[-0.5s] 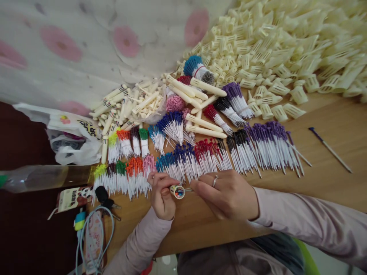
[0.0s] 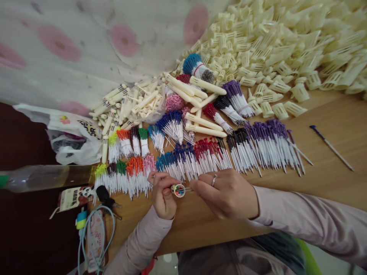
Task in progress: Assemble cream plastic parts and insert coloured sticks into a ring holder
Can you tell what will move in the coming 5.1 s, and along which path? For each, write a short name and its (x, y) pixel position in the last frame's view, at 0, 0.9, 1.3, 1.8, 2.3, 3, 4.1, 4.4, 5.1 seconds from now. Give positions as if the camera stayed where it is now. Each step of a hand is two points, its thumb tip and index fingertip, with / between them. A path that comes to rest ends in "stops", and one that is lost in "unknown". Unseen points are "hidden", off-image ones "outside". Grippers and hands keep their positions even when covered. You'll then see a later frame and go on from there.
cream slotted pen barrel with coloured refills: (177, 191) (178, 190) (175, 187) (175, 191) (173, 189) (171, 185) (175, 181) stops
thin metal tweezers: (189, 189) (188, 191) (187, 190) (186, 194) (184, 192) (188, 185) (189, 181) stops
right hand: (202, 188)/(193, 191) (201, 191)/(192, 191) (199, 189)/(190, 186) (198, 193)/(188, 187) (194, 192)/(187, 187) (196, 188)/(192, 189) (200, 184)/(195, 185) (203, 182)/(194, 183) (203, 181)/(196, 182)

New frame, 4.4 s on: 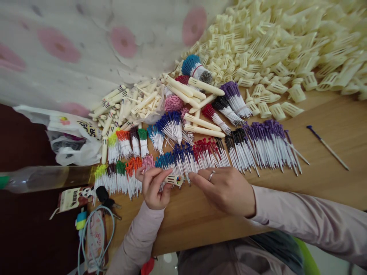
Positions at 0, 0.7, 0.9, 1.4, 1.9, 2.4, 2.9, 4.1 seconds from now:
left hand: (169, 182)/(171, 170) (172, 181)/(169, 172) (173, 178)/(169, 173) (175, 178)/(169, 176) (177, 179)/(171, 178) (178, 182)/(171, 181) (173, 183)/(173, 174) (178, 181)/(173, 177)

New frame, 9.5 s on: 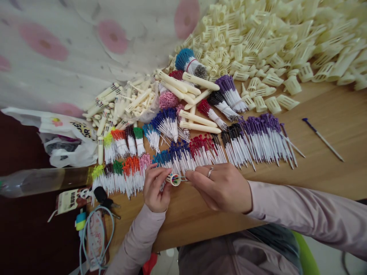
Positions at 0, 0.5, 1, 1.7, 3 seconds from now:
left hand: (170, 182)/(171, 170) (170, 184)/(172, 170) (171, 176)/(164, 175) stops

